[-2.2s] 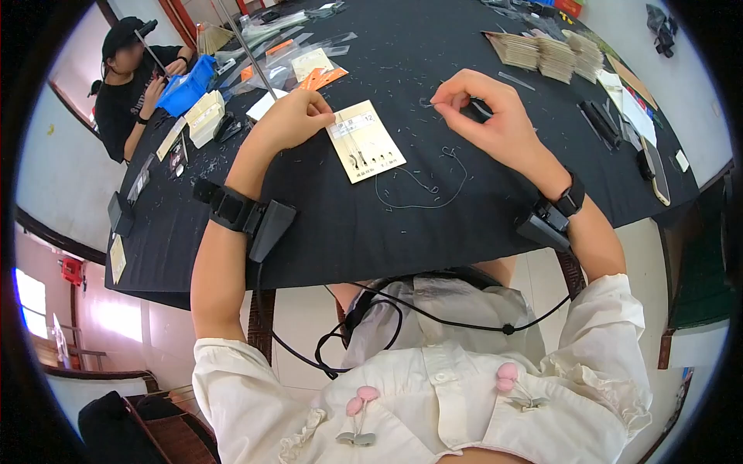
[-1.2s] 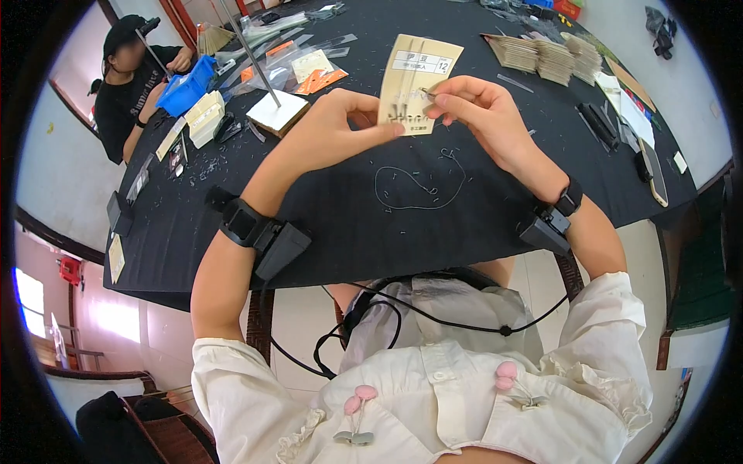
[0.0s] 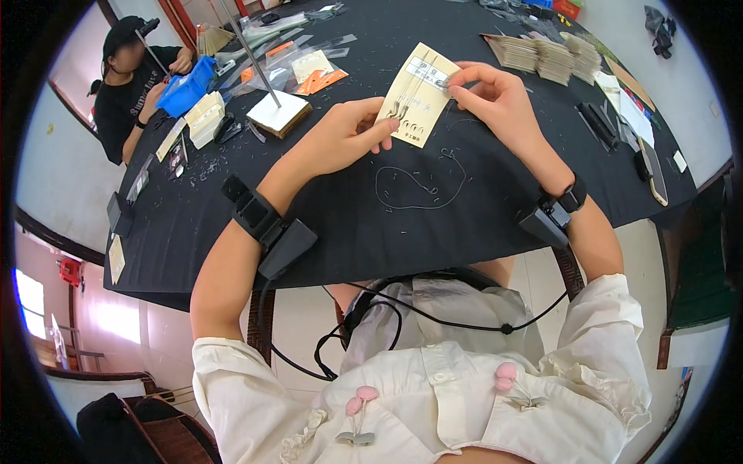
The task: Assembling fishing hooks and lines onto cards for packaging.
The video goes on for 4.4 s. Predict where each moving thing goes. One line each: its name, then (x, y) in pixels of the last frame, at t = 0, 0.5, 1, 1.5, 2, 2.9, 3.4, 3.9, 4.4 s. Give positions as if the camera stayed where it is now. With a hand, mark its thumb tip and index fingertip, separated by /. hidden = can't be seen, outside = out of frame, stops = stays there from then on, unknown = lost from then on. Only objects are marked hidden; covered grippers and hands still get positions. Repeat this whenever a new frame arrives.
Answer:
cream fishing hook card: (419, 95) (421, 88) (420, 103) (422, 106) (422, 108) (435, 105) (415, 143) (419, 151) (421, 150)
fishing line with hooks: (443, 86) (446, 75) (421, 121) (422, 126) (422, 127) (432, 115) (413, 155) (415, 161) (418, 162)
left hand: (397, 123)/(400, 124) (408, 122)/(403, 135) (411, 134)/(410, 138) (410, 138)/(412, 140) (411, 139)/(411, 143) (412, 137)/(413, 130) (404, 109)/(409, 108) (406, 114)/(412, 113) (407, 114)/(415, 112)
right hand: (455, 90)/(452, 85) (457, 84)/(453, 77) (441, 124)/(443, 122) (436, 127)/(440, 127) (440, 122)/(442, 120) (470, 73)/(466, 69) (450, 105)/(447, 99) (461, 99)/(455, 94) (460, 95)/(454, 93)

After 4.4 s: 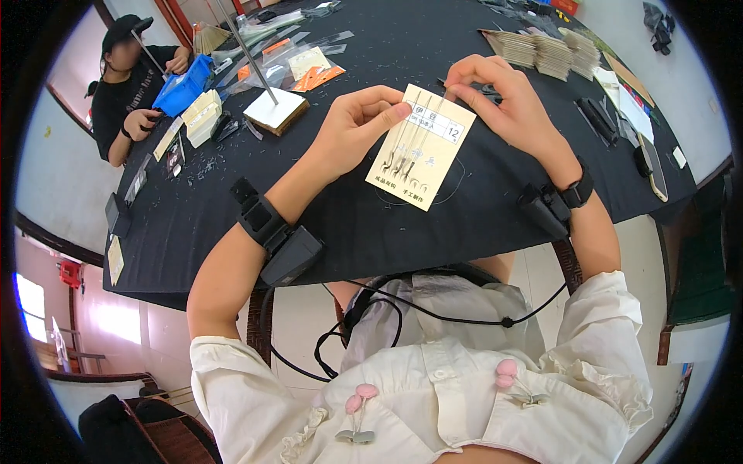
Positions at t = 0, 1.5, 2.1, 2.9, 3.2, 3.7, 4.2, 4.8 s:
cream fishing hook card: (420, 146) (407, 127) (409, 110) (426, 88) (426, 88) (394, 63) (390, 103) (390, 103)
fishing line with hooks: (417, 158) (404, 137) (411, 122) (427, 100) (428, 99) (396, 74) (391, 111) (391, 111)
fishing line with hooks: (442, 200) (442, 200) (442, 200) (442, 200) (442, 200) (442, 200) (442, 200) (434, 186)
left hand: (406, 109)/(414, 108) (390, 90)/(397, 91) (379, 82)/(384, 86) (406, 111)/(409, 115) (405, 112)/(409, 113) (375, 95)/(378, 92) (357, 106)/(355, 97) (418, 186)/(427, 179)
right hand: (459, 91)/(453, 88) (435, 109)/(427, 105) (434, 100)/(427, 112) (452, 77)/(442, 85) (453, 76)/(443, 84) (451, 85)/(451, 87) (454, 145)/(463, 142) (454, 152)/(457, 148)

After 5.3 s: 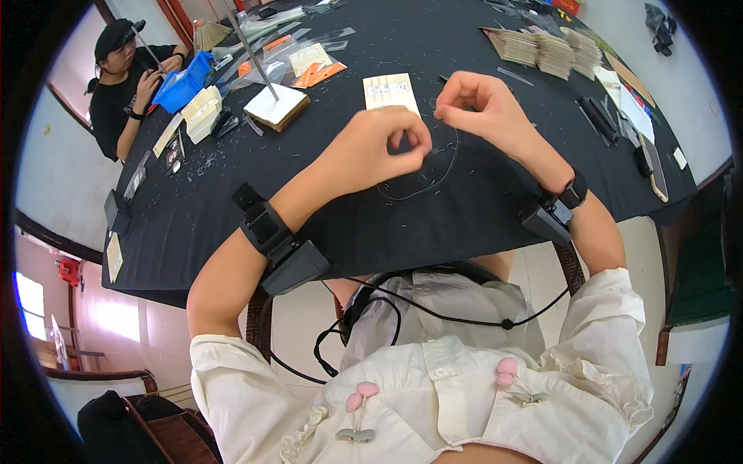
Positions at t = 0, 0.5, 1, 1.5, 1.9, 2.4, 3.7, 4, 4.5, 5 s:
fishing line with hooks: (431, 174) (419, 159) (421, 160) (421, 163) (423, 163) (424, 166) (422, 149) (421, 149) (423, 153) (425, 158)
left hand: (419, 155)/(421, 147) (403, 105)/(410, 103) (410, 111)/(418, 108) (413, 115)/(417, 111) (414, 116)/(415, 112) (408, 113)/(411, 108) (410, 113)/(417, 109) (413, 113)/(419, 100) (415, 123)/(424, 113) (409, 117)/(411, 112)
right hand: (441, 115)/(442, 112) (432, 111)/(435, 105) (432, 112)/(430, 102) (431, 113)/(424, 105) (429, 118)/(423, 110) (431, 116)/(429, 108) (427, 120)/(416, 121) (429, 121)/(418, 123) (431, 124)/(421, 128) (430, 117)/(419, 125)

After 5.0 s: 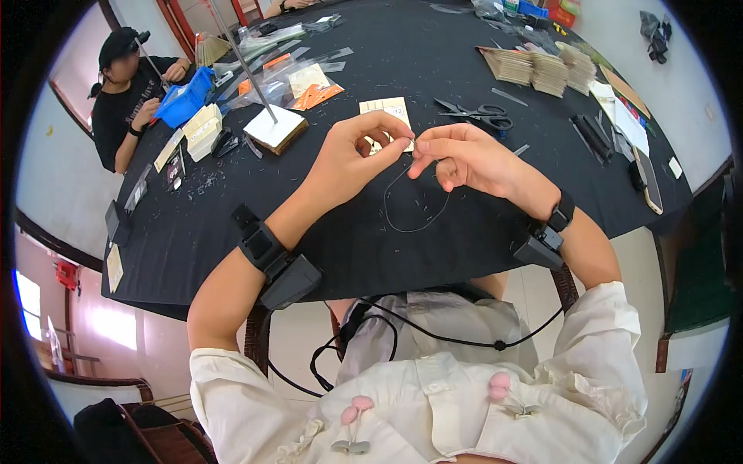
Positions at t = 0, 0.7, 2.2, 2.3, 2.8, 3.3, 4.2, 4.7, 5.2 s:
cream fishing hook card: (387, 123) (387, 123) (387, 123) (387, 126) (388, 118) (417, 122) (422, 128) (423, 131) (420, 135)
fishing line with hooks: hidden hidden (387, 135) (387, 134) (388, 127) (412, 132) (416, 139) (417, 142) (414, 147)
fishing line with hooks: (416, 191) (420, 190) (420, 133) (420, 134) (423, 132) (424, 127) (424, 144) stops
left hand: (404, 144)/(406, 138) (401, 142)/(402, 139) (364, 139)/(348, 114) (370, 148)/(352, 118) (377, 150)/(366, 135) (391, 144)/(392, 136) (397, 149)/(399, 141) (396, 153)/(400, 144) (390, 139)/(396, 139)
right hand: (424, 145)/(413, 151) (423, 152)/(416, 145) (428, 134)/(425, 132) (427, 136)/(424, 133) (428, 134)/(427, 132) (439, 128)/(437, 122) (438, 143)/(437, 140) (458, 110)/(461, 104) (459, 98)/(456, 94)

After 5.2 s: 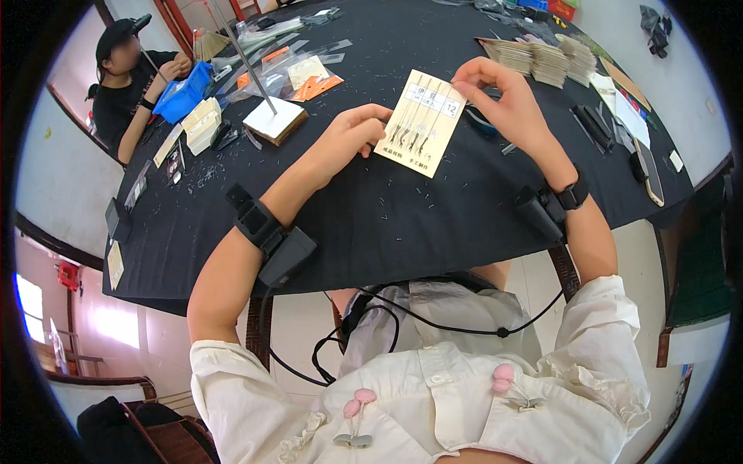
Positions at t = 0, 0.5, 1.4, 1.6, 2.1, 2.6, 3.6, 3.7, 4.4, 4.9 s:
cream fishing hook card: (421, 123) (406, 144) (407, 146) (407, 146) (406, 143) (403, 131) (391, 113) (391, 110) (402, 90) (403, 90)
fishing line with hooks: (416, 135) (399, 155) (399, 157) (399, 158) (399, 155) (399, 144) (393, 125) (395, 122) (403, 103) (405, 103)
fishing line with hooks: (426, 137) (409, 160) (409, 162) (409, 162) (408, 159) (409, 146) (405, 124) (405, 120) (414, 102) (414, 103)
left hand: (391, 128)/(397, 128) (394, 117)/(404, 117) (397, 116)/(407, 120) (396, 117)/(406, 121) (394, 114)/(405, 115) (385, 105)/(395, 105) (363, 92)/(373, 104) (364, 91)/(374, 102) (385, 107)/(387, 110) (389, 109)/(391, 111)
right hand: (461, 87)/(457, 83) (451, 104)/(447, 101) (447, 103)/(443, 103) (447, 101)/(444, 100) (441, 118)/(432, 114) (436, 113)/(426, 111) (418, 152)/(411, 154) (418, 150)/(412, 152) unknown

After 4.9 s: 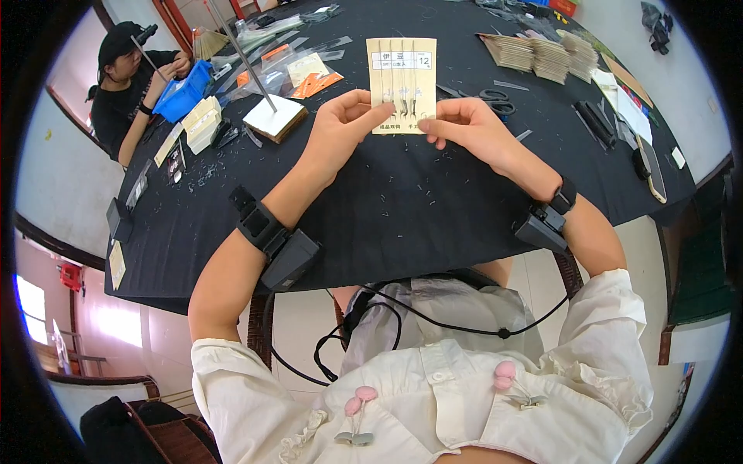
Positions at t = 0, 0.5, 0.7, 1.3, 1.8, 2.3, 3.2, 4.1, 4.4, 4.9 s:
cream fishing hook card: (402, 86) (402, 86) (402, 88) (397, 99) (377, 119) (381, 131) (385, 129) (348, 117) stops
fishing line with hooks: (403, 99) (403, 99) (403, 101) (400, 110) (377, 127) (380, 133) (385, 134) (348, 119) (348, 119) hidden
fishing line with hooks: (413, 99) (414, 99) (414, 101) (410, 109) (387, 127) (389, 132) (394, 134) (356, 118) (356, 118) hidden
fishing line with hooks: hidden hidden hidden hidden hidden hidden (439, 13) (432, 22) (445, 31) (406, 145)
left hand: (387, 106)/(390, 107) (379, 110)/(387, 109) (381, 108)/(388, 109) (368, 91)/(376, 100) (356, 108)/(361, 122) (358, 129)/(360, 141) (360, 125)/(362, 138) (328, 119)/(317, 130) (342, 98)/(340, 114) (406, 128)/(420, 147)
right hand: (423, 127)/(416, 128) (425, 125)/(418, 129) (423, 127)/(417, 131) (422, 135)/(420, 142) outside outside (439, 11)/(443, 11) (432, 15)/(441, 17) outside (438, 94)/(439, 98)

